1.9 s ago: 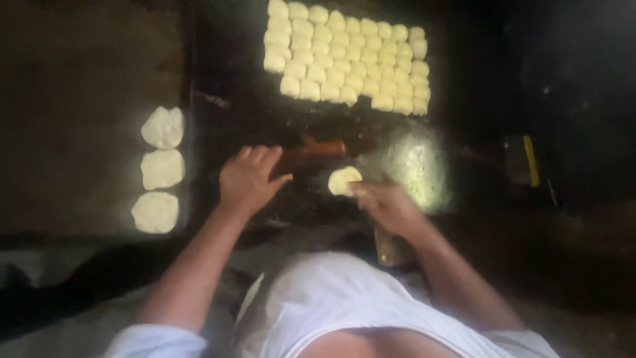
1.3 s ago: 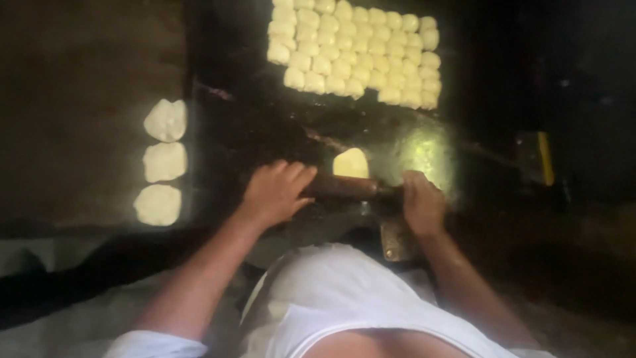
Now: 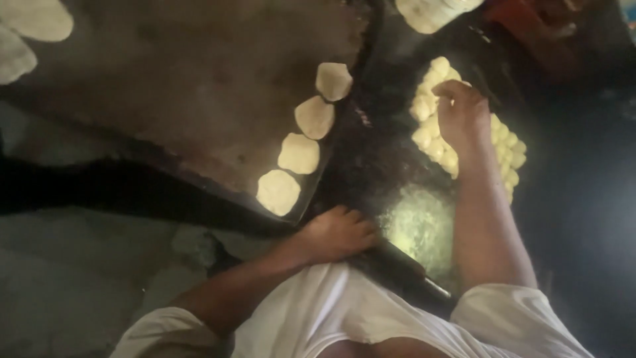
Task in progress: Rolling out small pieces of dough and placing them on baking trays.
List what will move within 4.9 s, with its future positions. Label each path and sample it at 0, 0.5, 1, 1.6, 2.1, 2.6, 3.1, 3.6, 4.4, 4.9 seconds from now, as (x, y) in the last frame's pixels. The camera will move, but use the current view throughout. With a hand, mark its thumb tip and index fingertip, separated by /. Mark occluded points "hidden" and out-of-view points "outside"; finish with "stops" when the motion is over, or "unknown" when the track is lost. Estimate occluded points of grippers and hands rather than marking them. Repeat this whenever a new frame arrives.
wooden rolling pin: (388, 259) (389, 219) (409, 183) (419, 215) (401, 247) (400, 253) (402, 250) (402, 206) (419, 222) (410, 244)
small dough piece: (422, 138) (474, 194) (433, 233) (430, 226) (431, 227) (378, 32) (362, 55) stops
small dough piece: (435, 150) (435, 150) (435, 150) (435, 150) (435, 150) (435, 150) (435, 150) (499, 219) (474, 247) (474, 247)
left hand: (358, 246)/(373, 237) (368, 227)/(371, 200) (381, 201)/(384, 172) (407, 205)/(406, 181) (370, 241)/(395, 222) (369, 254)/(383, 231) (370, 244)/(385, 228) (382, 220)/(382, 191) (401, 220)/(401, 191) (382, 242)/(404, 219)
right hand: (442, 99)/(431, 88) (467, 193)/(482, 175) (397, 257)/(416, 229) (478, 228)/(479, 222) (435, 226)/(438, 220) (380, 56)/(377, 45) (456, 110)/(453, 102) (482, 217)/(492, 207) (475, 240)/(471, 237) (460, 257)/(456, 252)

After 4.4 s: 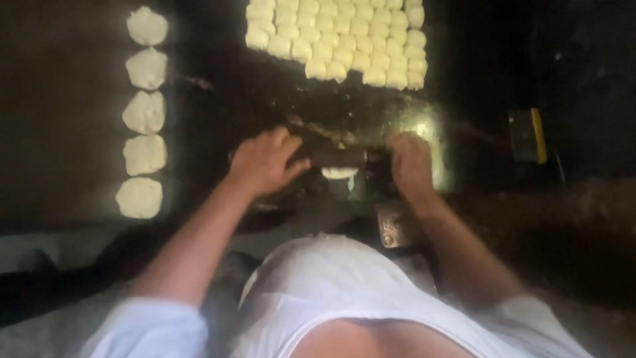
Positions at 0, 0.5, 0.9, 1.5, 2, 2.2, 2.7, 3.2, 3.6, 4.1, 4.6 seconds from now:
wooden rolling pin: (331, 158) (336, 184) (319, 198) (315, 195) (316, 194) (324, 186) (294, 157) (307, 147) (326, 146) (333, 205) (326, 208)
small dough piece: (340, 167) (340, 167) (354, 161) outside (172, 2) stops
small dough piece: (316, 70) (316, 70) (316, 70) (316, 70) (316, 70) (338, 73) (361, 169) (363, 177) (352, 184) (352, 184) (323, 170)
left hand: (305, 167)/(295, 139) (305, 198)/(312, 164) (292, 213)/(296, 178) (299, 212)/(299, 184) (287, 203)/(293, 179) (298, 202)/(294, 170) (286, 175)/(265, 150) (292, 173)/(271, 146) (297, 156)/(284, 140) (303, 214)/(314, 183) (300, 224)/(308, 191)
right hand: (399, 142)/(397, 141) (394, 167)/(391, 164) (368, 152)/(363, 142) outside (317, 0)/outside (352, 79)/(340, 66) (373, 172)/(362, 147) (348, 212)/(349, 179) (393, 133)/(391, 127) (380, 179)/(381, 167) (346, 149)/(339, 135)

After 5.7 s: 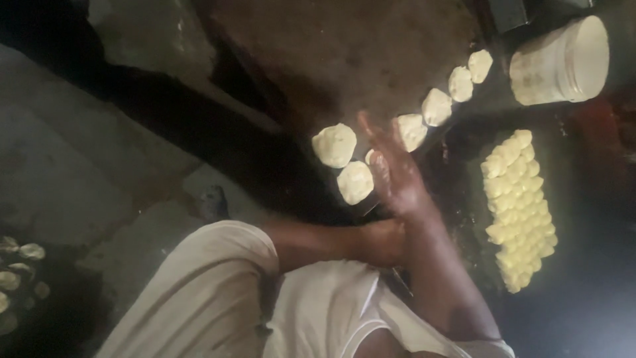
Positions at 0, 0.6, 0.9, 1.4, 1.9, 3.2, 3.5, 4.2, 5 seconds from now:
wooden rolling pin: hidden (432, 277) (446, 273) (468, 232) (468, 260) hidden hidden (429, 295) (455, 239)
small dough piece: (496, 234) (526, 245) (541, 250) (471, 291) (465, 277) (397, 140) (375, 140) stops
small dough piece: (506, 261) (506, 261) (506, 261) (506, 261) (506, 261) (506, 261) (506, 261) (488, 277) (465, 299)
left hand: (407, 253)/(412, 247) (411, 256)/(433, 248) (417, 264)/(442, 243) (442, 233)/(458, 207) (465, 251)/(462, 228) (414, 279)/(426, 276) (403, 298)/(422, 289) (409, 297)/(427, 278) (432, 242)/(444, 217)
right hand: (369, 158)/(355, 128) (485, 207)/(494, 197) (530, 245)/(540, 241) (445, 299)/(460, 287) (510, 304)/(511, 301) (407, 164)/(411, 148) (405, 162)/(394, 145) (505, 249)/(514, 244) (431, 301)/(455, 285)

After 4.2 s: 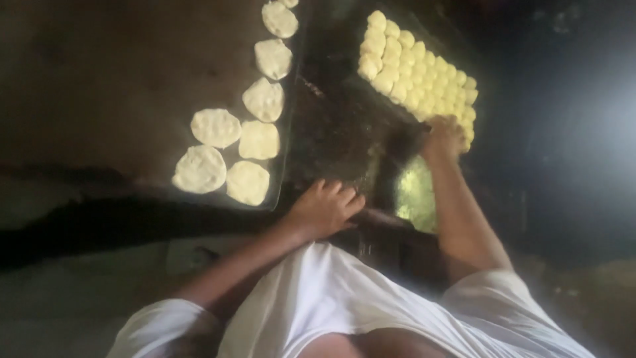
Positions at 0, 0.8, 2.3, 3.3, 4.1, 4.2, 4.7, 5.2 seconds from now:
wooden rolling pin: (370, 216) (362, 154) (364, 209) (363, 208) (359, 149) (356, 149) (385, 160) (381, 205)
small dough piece: (424, 162) (403, 198) (324, 139) (231, 80) stops
small dough piece: (456, 142) (456, 142) (456, 142) (456, 142) (406, 189) (397, 200) (401, 189) (401, 189)
left hand: (355, 230)/(359, 204) (346, 170)/(337, 143) (342, 205)/(353, 191) (336, 205)/(347, 191) (339, 168)/(333, 142) (341, 165)/(335, 140) (375, 148)/(365, 133) (356, 207)/(368, 178)
right hand: (428, 132)/(433, 123) (381, 219)/(394, 192) (342, 125)/(339, 107) (349, 107)/(347, 90) (389, 213)/(402, 182) (375, 220)/(387, 190) (447, 165)/(444, 162) (418, 189)/(422, 180)

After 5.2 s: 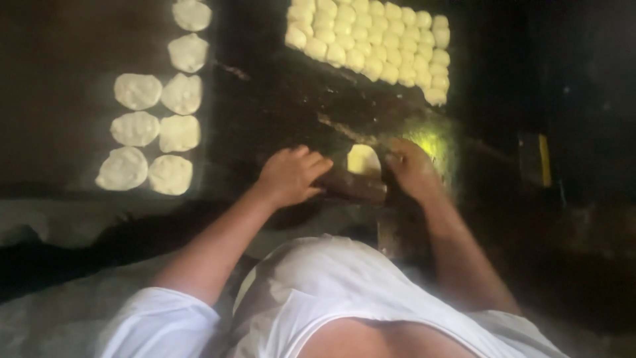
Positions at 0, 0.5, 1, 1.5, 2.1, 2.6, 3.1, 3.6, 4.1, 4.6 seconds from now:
wooden rolling pin: (348, 184) (334, 183) (327, 195) (319, 195) (329, 168) (314, 140) (362, 163) (363, 168) (330, 195) (317, 209)
small dough piece: (364, 161) (299, 122) (158, 50) stops
small dough piece: (435, 96) (435, 96) (435, 96) (435, 96) (450, 84) (400, 159) (400, 159) (400, 159) (348, 158) (136, 24)
left hand: (321, 190)/(328, 157) (306, 188)/(312, 162) (303, 189)/(307, 169) (302, 203)/(307, 177) (305, 186)/(302, 151) (296, 160)/(279, 132) (339, 165)/(334, 136) (337, 179)/(342, 147) (304, 204)/(307, 171) (297, 211)/(300, 194)
right hand: (393, 156)/(397, 146) (314, 111)/(312, 100) (160, 40)/(164, 40) (184, 35)/(176, 39) (456, 94)/(456, 92) (379, 170)/(396, 136) (421, 152)/(419, 146) (417, 160)/(414, 150) (365, 144)/(363, 133) (173, 32)/(157, 20)

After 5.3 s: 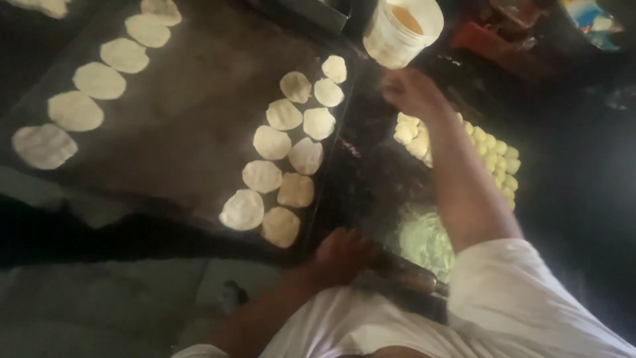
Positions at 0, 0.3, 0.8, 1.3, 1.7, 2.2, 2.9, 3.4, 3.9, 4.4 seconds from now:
wooden rolling pin: (399, 271) (409, 266) (413, 213) (431, 231) (435, 245) (424, 282) (387, 257) (382, 261) (384, 248) (386, 213)
small dough piece: (404, 133) (421, 132) (459, 249) (454, 253) (454, 253) (452, 248) (311, 27) (312, 52) (302, 51) (302, 51)
small dough piece: (418, 148) (418, 148) (418, 148) (418, 148) (418, 148) (418, 148) (418, 148) (418, 148) (418, 148) (474, 213)
left hand: (363, 265)/(373, 254) (374, 255)/(386, 238) (394, 227)/(388, 201) (409, 233)/(409, 204) (426, 237)/(417, 210) (390, 279)/(410, 253) (360, 261)/(370, 240) (360, 260)/(363, 243) (356, 257)/(366, 230) (370, 230)/(364, 206)
right hand: (381, 98)/(379, 89) (424, 134)/(427, 124) (452, 265)/(466, 235) (488, 255)/(488, 245) (487, 241)/(487, 237) (457, 246)/(459, 236) (320, 43)/(318, 36) (300, 67)/(306, 47) (401, 112)/(397, 96) (468, 214)/(482, 199)

